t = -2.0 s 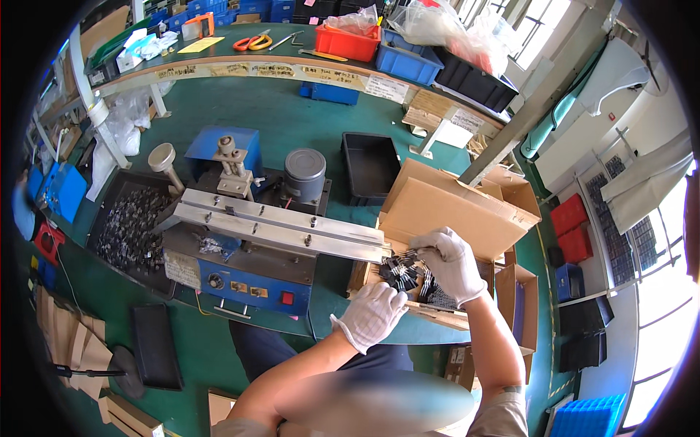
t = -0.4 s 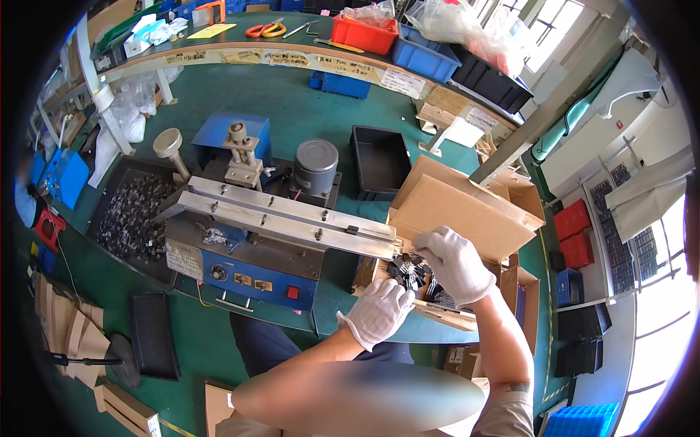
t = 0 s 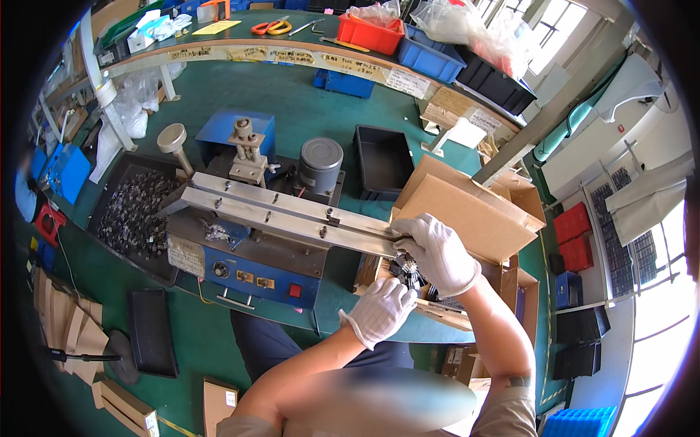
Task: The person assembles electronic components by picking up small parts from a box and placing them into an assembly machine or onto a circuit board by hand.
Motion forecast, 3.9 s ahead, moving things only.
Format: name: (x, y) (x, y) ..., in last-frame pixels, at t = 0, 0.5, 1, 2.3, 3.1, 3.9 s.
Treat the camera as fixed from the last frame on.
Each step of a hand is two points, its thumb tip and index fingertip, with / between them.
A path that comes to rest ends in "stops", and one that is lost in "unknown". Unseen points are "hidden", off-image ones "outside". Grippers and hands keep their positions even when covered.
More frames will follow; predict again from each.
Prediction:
small black electronic component: (398, 238) (368, 231) stops
small black electronic component: hidden hidden (413, 257) (417, 243) (389, 236) (389, 236)
right hand: (403, 245)/(397, 228) (398, 267)/(407, 258) (423, 258)/(412, 255) (420, 242)/(420, 240) (417, 224)/(418, 214) (430, 247)/(419, 237)

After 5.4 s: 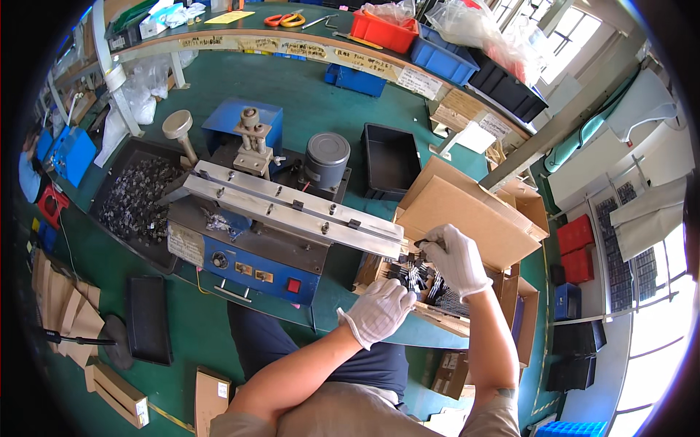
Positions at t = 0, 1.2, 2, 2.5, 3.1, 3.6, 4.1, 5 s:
small black electronic component: (421, 243) (342, 221) stops
small black electronic component: hidden hidden (422, 243) (411, 245) (380, 233) stops
small black electronic component: hidden hidden hidden hidden (410, 258) (416, 249) (362, 228) (362, 228)
right hand: (424, 248)/(430, 246) (407, 265)/(411, 254) (433, 244)/(430, 240) (422, 246)/(417, 239) (409, 261)/(416, 255) (423, 251)/(421, 240) (419, 233)/(420, 219) (425, 245)/(417, 236)

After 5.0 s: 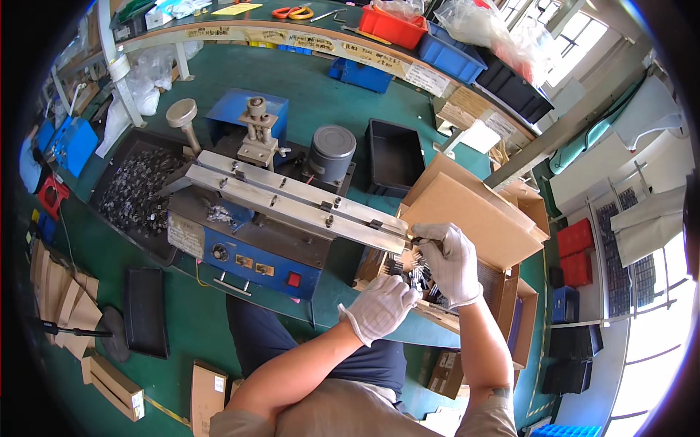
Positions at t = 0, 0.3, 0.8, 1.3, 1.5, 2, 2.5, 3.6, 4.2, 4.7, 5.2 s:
small black electronic component: (417, 240) (393, 230) (393, 230) (393, 230) (393, 230) (393, 230) (393, 230) (393, 230) hidden hidden hidden
small black electronic component: hidden hidden hidden (420, 243) (413, 240) (399, 229) (399, 229) (399, 229) (399, 229) (399, 229) hidden
small black electronic component: hidden hidden hidden hidden hidden hidden hidden (456, 244) (419, 224) stops
left hand: (411, 303)/(410, 295) (411, 303)/(409, 295) (409, 303)/(409, 297) (410, 303)/(411, 295) (410, 304)/(412, 294) (408, 304)/(409, 294) (402, 303)/(407, 294) stops
right hand: (427, 242)/(420, 232) (417, 235)/(424, 208) (391, 251)/(400, 243) (426, 246)/(428, 239) (423, 243)/(425, 236) (415, 230)/(417, 221) (390, 247)/(398, 240) (402, 242)/(399, 227) (386, 267)/(387, 262) (392, 247)/(398, 242) (399, 245)/(397, 242)

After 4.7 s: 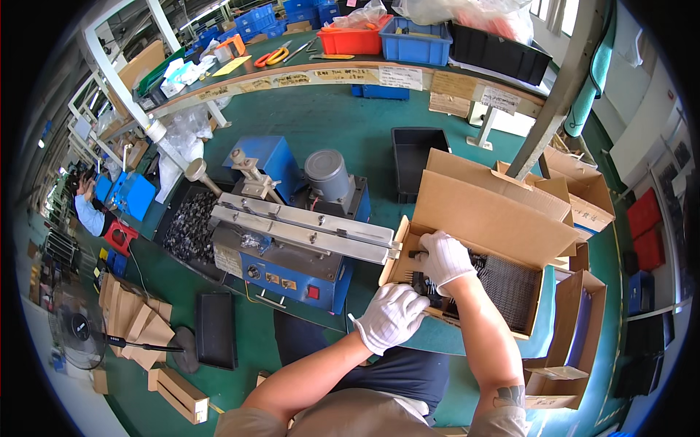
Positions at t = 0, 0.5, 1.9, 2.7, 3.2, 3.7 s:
small black electronic component: hidden hidden (420, 267) (429, 242) (400, 247) hidden
right hand: (418, 255)/(425, 249) (427, 252)/(425, 249) (416, 273)/(422, 266) (427, 250)/(421, 242) (416, 250)/(406, 239) (400, 252)/(396, 234)

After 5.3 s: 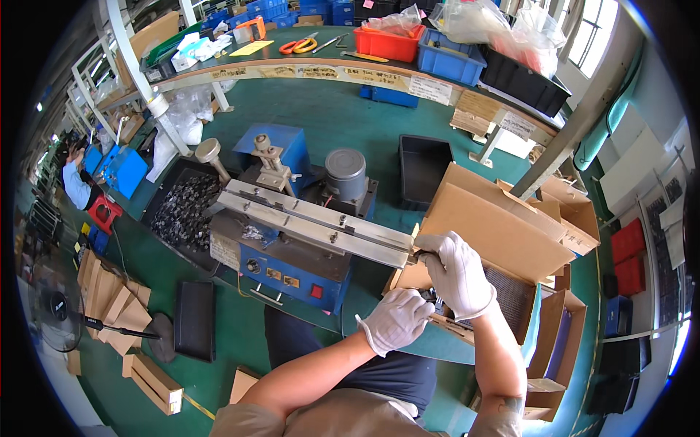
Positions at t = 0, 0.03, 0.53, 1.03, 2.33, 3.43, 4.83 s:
small black electronic component: (419, 255) (416, 254) (381, 242) (381, 242) (381, 242) (381, 242) hidden
small black electronic component: hidden hidden hidden (450, 252) (279, 204) stops
small black electronic component: hidden hidden hidden hidden hidden (435, 260) (363, 240)
right hand: (431, 259)/(421, 244) (429, 259)/(419, 244) (454, 251)/(454, 243) (447, 255)/(447, 255) (449, 253)/(450, 243) (447, 268)/(446, 259) (462, 276)/(458, 266)

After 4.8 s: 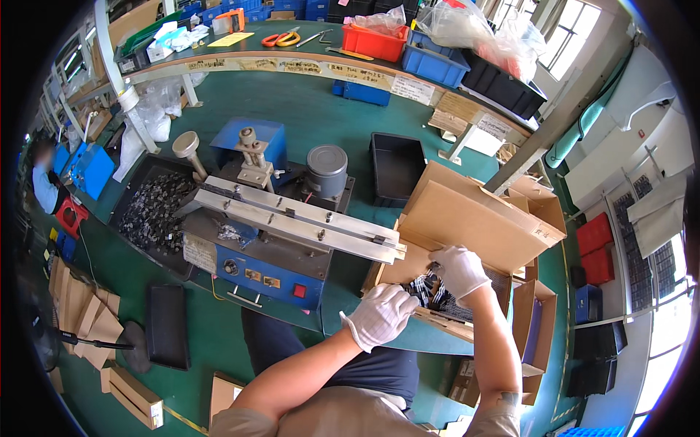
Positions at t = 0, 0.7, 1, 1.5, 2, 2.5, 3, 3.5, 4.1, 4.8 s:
small black electronic component: (433, 265) (439, 254) (426, 256) (406, 249) (380, 239) stops
small black electronic component: hidden hidden hidden hidden hidden (432, 274) (438, 258) (442, 251) (413, 248) (376, 237)
right hand: (439, 269)/(434, 260) (440, 259)/(438, 254) (427, 261)/(427, 254) (415, 253)/(407, 237) (430, 275)/(431, 269) (434, 277)/(435, 272) (440, 261)/(438, 257) (445, 258)/(439, 239) (424, 252)/(408, 227) (421, 267)/(416, 259)

